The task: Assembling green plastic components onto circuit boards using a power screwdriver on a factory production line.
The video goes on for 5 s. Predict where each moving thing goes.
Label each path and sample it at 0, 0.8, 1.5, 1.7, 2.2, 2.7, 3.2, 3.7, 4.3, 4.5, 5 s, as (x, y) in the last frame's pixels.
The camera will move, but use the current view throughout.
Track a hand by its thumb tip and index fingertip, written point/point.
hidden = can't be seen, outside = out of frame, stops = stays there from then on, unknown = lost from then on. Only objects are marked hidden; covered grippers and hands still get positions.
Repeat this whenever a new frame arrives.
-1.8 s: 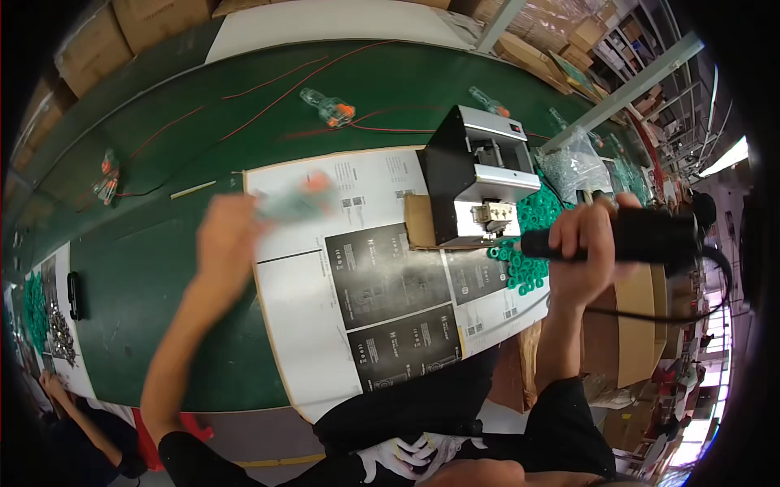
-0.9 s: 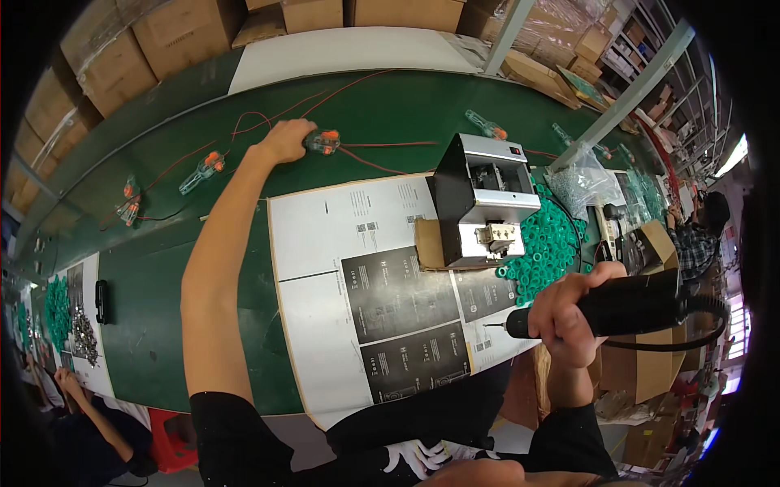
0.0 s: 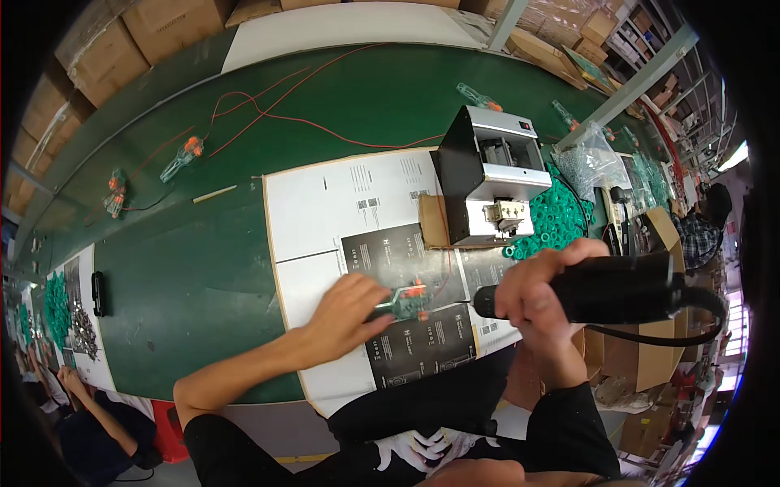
black electric screwdriver: (585, 292) (503, 309) (604, 197) (587, 176) (502, 300) (471, 291) (544, 240) (567, 214) (458, 299) (458, 303) (459, 309)
clear green clamp with orange parts: (403, 302) (400, 305) (410, 298) (410, 295) (403, 294) (393, 296) (397, 294) (395, 294) (386, 298) stops
left hand: (386, 314)/(386, 288) (392, 331)/(390, 304) (391, 331)/(389, 297) (392, 326)/(389, 295) (391, 323)/(388, 296) (386, 324)/(383, 298) (381, 323)/(377, 296) (384, 324)/(376, 295) (382, 329)/(380, 303) (377, 324)/(380, 311) (375, 324)/(378, 312)
right hand: (525, 293)/(568, 249) (437, 304)/(470, 278) (572, 172)/(593, 155) (553, 160)/(570, 142) (439, 299)/(476, 261) (404, 287)/(434, 262) (491, 230)/(512, 206) (533, 196)/(556, 173) (398, 303)/(444, 255) (399, 308)/(446, 261) (401, 312)/(454, 265)

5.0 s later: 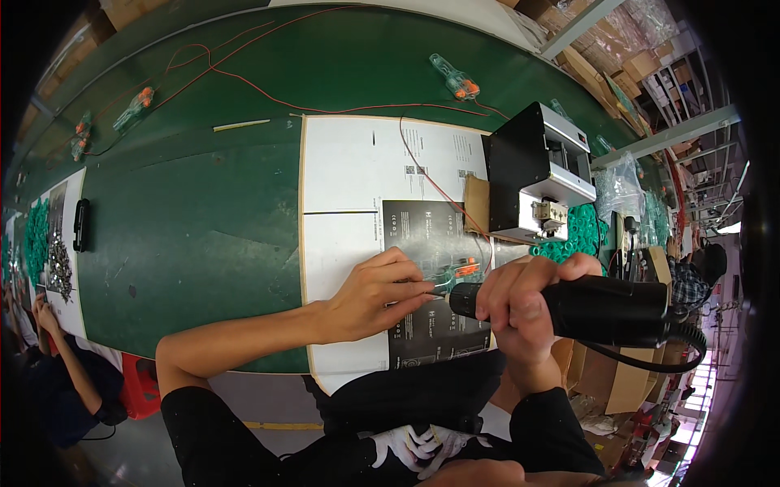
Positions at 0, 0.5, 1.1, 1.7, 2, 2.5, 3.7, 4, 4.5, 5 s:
black electric screwdriver: (573, 308) (543, 306) (505, 318) (621, 207) (632, 262) (635, 301) (538, 263) (549, 251) (626, 211) (572, 285)
clear green clamp with orange parts: (447, 278) (435, 284) (416, 296) (298, 74) (176, 80) stops
clear green clamp with orange parts: (455, 77) (455, 77) (455, 77) (455, 77) (455, 77) (461, 95) (448, 241) (443, 269) (455, 282) (444, 282)
left hand: (424, 301)/(432, 290) (418, 312)/(417, 284) (412, 312)/(404, 294) (248, 112)/(242, 96) (316, 69)/(333, 55) (371, 114)/(377, 97) unknown
right hand: (518, 305)/(568, 267) (472, 298)/(519, 266) (420, 307)/(459, 282) (602, 184)/(615, 175) (604, 235)/(621, 218) (605, 289)/(630, 267) (469, 251)/(501, 234) (496, 240)/(525, 223) (605, 191)/(620, 181) (512, 280)/(555, 251)

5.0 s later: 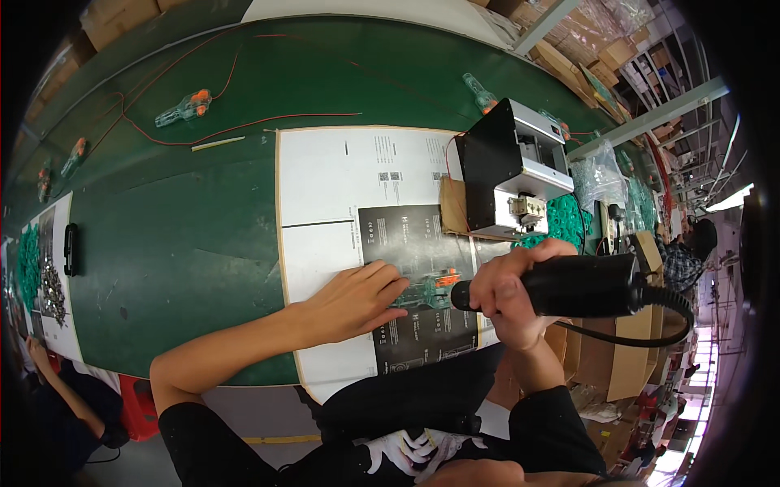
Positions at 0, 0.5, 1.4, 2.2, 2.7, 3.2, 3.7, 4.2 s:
black electric screwdriver: (557, 287) (526, 305) (606, 223) (488, 315) (540, 271) (611, 195) (627, 279) (617, 293)
clear green clamp with orange parts: (427, 291) (420, 289) (430, 289) (402, 295) (416, 285) (292, 83) (279, 82) (279, 82)
clear green clamp with orange parts: (480, 94) (480, 94) (480, 94) (480, 94) (480, 94) (480, 94) (423, 86) (418, 243)
left hand: (401, 316)/(404, 286) (400, 314)/(388, 293) (401, 313)/(396, 285) (402, 314)/(388, 296) (389, 303)/(385, 281) (266, 93)/(276, 74) (400, 83)/(414, 75) (388, 262)/(387, 233)
right hand: (494, 287)/(538, 253) (452, 296)/(493, 275) (582, 206)/(602, 185) (411, 305)/(447, 282) (464, 272)/(475, 255) (587, 181)/(601, 169) (593, 274)/(618, 247) (578, 289)/(608, 259)

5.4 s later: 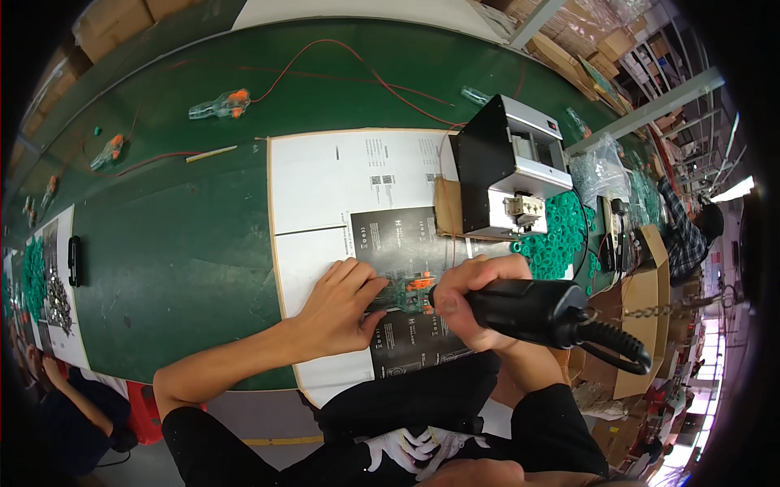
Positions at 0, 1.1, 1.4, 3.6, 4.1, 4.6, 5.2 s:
black electric screwdriver: (514, 309) (537, 287) (528, 294) (516, 323) (506, 317) (485, 334) (603, 207)
clear green clamp with orange parts: (406, 293) (404, 288) (395, 291) (365, 306) (362, 308) (362, 311) (389, 313)
left hand: (379, 316)/(384, 286) (388, 315)/(393, 284) (389, 322)/(394, 288) (379, 333)/(377, 303) (379, 336)/(374, 305) (373, 337)/(368, 311) (375, 331)/(370, 302)
right hand: (441, 295)/(478, 274) (462, 284)/(507, 246) (459, 295)/(509, 250) (464, 320)/(514, 281) (442, 312)/(489, 277) (411, 320)/(449, 306) (585, 177)/(601, 165)

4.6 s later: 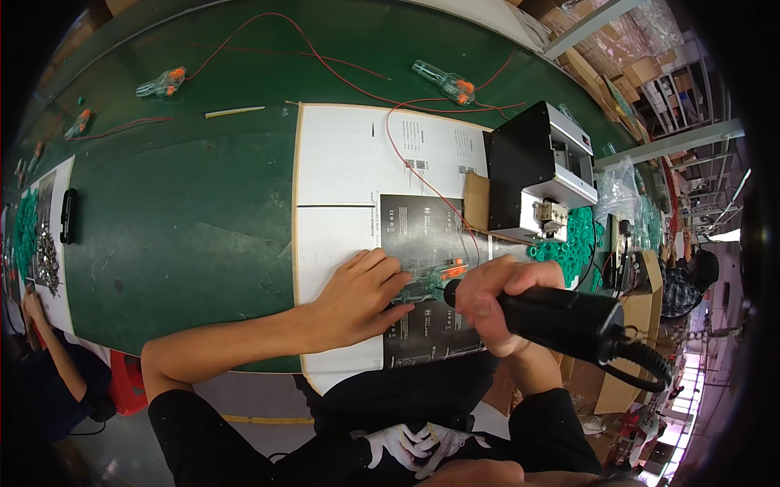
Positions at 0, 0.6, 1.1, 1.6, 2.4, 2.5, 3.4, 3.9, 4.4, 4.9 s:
black electric screwdriver: (542, 317) (638, 220) (561, 340) (516, 323) (649, 227) (642, 219) (637, 317) (591, 304) (560, 320) (609, 270)
clear green clamp with orange parts: (431, 281) (450, 283) (436, 281) (416, 284) (340, 95) (296, 67) (221, 56) stops
clear green clamp with orange parts: (445, 83) (445, 83) (445, 83) (445, 83) (445, 83) (445, 83) (436, 132) (463, 290) (459, 284) (462, 281)
left hand: (406, 310)/(406, 283) (409, 305)/(409, 274) (409, 306)/(406, 277) (408, 306)/(403, 282) (272, 132)/(265, 108) (241, 102)/(234, 83) (382, 154)/(387, 127) (415, 311)/(424, 284) (418, 309)/(426, 280) (412, 305)/(411, 274)
right hand: (471, 296)/(514, 286) (628, 191)/(642, 183) (488, 323)/(547, 294) (429, 303)/(479, 279) (636, 197)/(649, 194) (629, 191)/(642, 188) (612, 309)/(637, 282) (533, 294)/(575, 265) (498, 302)/(538, 288) (571, 250)/(593, 240)

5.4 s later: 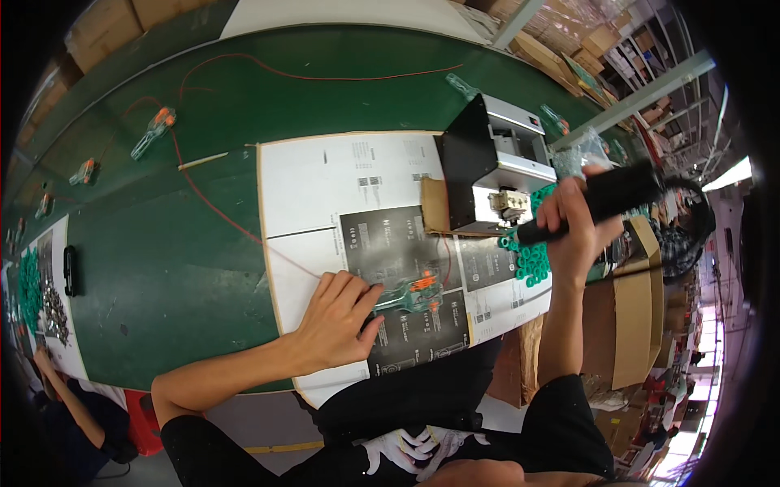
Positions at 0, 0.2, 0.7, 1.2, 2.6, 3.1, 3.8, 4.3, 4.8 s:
black electric screwdriver: (594, 202) (566, 300) (510, 290) (499, 294) (488, 290) (500, 309) (456, 331) (465, 313) (605, 197)
clear green clamp with orange parts: (409, 293) (412, 292) (407, 292) (404, 290) (404, 287) (403, 289) (397, 291) (382, 307) (352, 212)
left hand: (383, 319)/(378, 289) (385, 321)/(384, 293) (387, 321)/(386, 292) (385, 320)/(384, 292) (388, 318)/(390, 291) (385, 326)/(384, 313) (383, 322)/(373, 302) (384, 324)/(377, 301) (317, 229)/(323, 201)
right hand: (569, 181)/(583, 162) (532, 288)/(562, 249) (442, 283)/(484, 256) (427, 289)/(455, 265) (423, 299)/(465, 254) (433, 319)/(482, 270) (381, 318)/(418, 290) (397, 310)/(431, 284) (576, 168)/(592, 159)

